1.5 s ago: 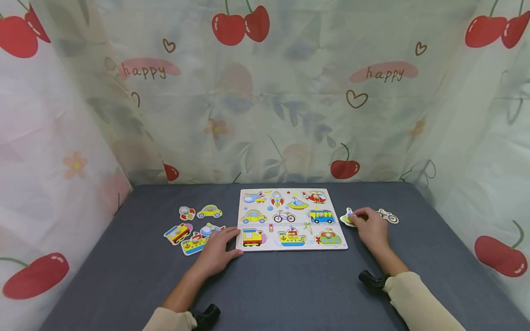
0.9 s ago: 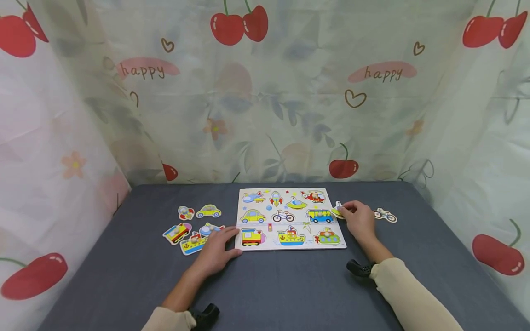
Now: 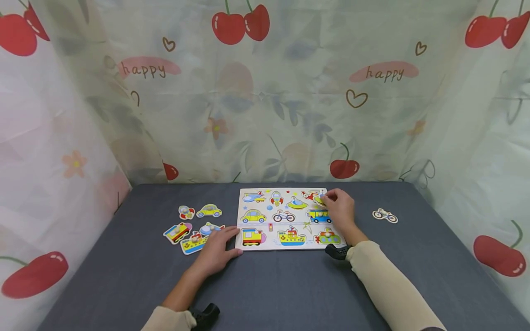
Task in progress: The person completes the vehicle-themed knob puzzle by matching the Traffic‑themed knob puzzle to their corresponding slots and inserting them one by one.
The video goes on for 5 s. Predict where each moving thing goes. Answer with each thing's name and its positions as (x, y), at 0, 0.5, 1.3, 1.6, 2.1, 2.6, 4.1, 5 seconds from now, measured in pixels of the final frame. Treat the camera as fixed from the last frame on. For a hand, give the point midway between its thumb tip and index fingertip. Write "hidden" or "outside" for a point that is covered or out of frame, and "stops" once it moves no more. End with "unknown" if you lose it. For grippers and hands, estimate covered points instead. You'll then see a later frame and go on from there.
yellow and blue UFO puzzle piece: (322, 200) (312, 197) (298, 199) (298, 199) (296, 201) stops
right hand: (322, 195) (312, 195) (299, 197) (298, 197) (296, 197) (295, 198) stops

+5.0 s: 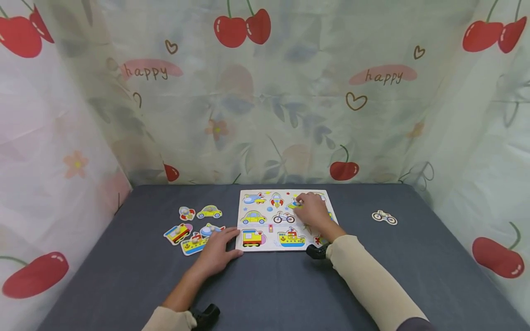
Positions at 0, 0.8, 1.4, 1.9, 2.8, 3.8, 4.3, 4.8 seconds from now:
bicycle puzzle piece: (384, 217) (384, 217) (384, 217) (384, 217) hidden (385, 220) (382, 222) (376, 224)
right hand: (295, 203) (314, 202) (332, 207) (343, 207) (363, 209) (382, 216) (379, 219) (373, 220)

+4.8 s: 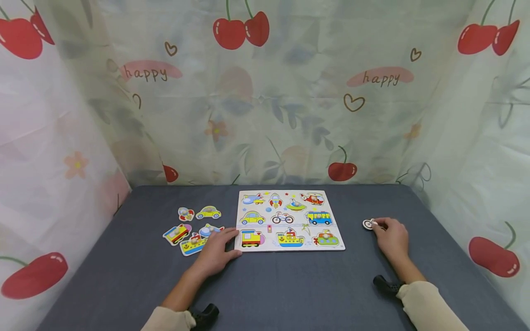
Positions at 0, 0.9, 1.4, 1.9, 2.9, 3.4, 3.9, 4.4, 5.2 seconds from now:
bicycle puzzle piece: (373, 224) (356, 226) (346, 227) (335, 225) (314, 222) (307, 221) (299, 217) (290, 217) (283, 217)
right hand: (371, 220) (354, 222) (343, 222) (333, 222) (311, 218) (305, 217) (296, 213) (288, 213) (281, 212)

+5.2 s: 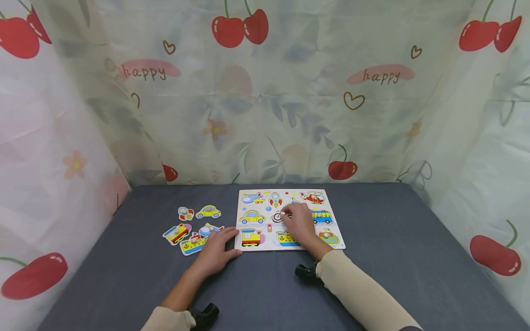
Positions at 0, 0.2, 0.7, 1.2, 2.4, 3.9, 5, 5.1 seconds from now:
left hand: (242, 238) (242, 238) (242, 238) (242, 238) (242, 238) (242, 238) (232, 229) (231, 228)
right hand: (281, 211) (280, 211) (279, 212) (278, 212) (305, 211) (330, 215) stops

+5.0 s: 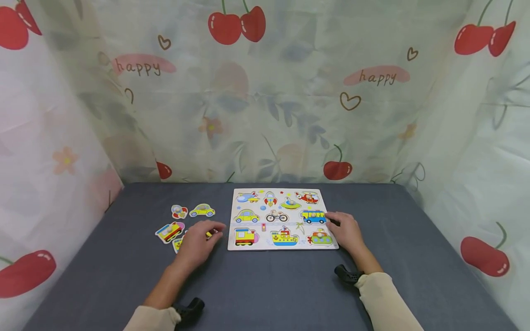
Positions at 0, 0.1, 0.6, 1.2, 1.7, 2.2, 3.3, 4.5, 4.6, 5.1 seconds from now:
blue and yellow aircraft puzzle piece: (208, 233) (208, 233) (208, 233) (208, 233) (206, 231) (206, 230) (216, 220) (230, 204) (232, 202) (236, 194)
left hand: (226, 228) (225, 227) (217, 226) (211, 226) (210, 226) (210, 224) (217, 217) (229, 203) (231, 201) (236, 195)

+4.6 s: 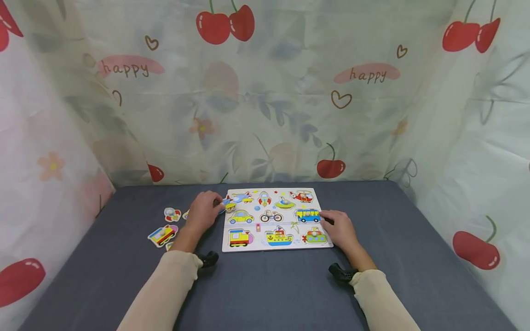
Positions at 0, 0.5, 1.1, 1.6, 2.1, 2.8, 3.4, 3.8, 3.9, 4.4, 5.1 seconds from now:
blue and yellow aircraft puzzle piece: (225, 203) (230, 195) (240, 194) stops
left hand: (225, 202) (230, 196) (239, 193) (241, 194) (243, 194) (244, 195) (244, 196) (244, 197) (244, 197) (238, 201) (235, 204)

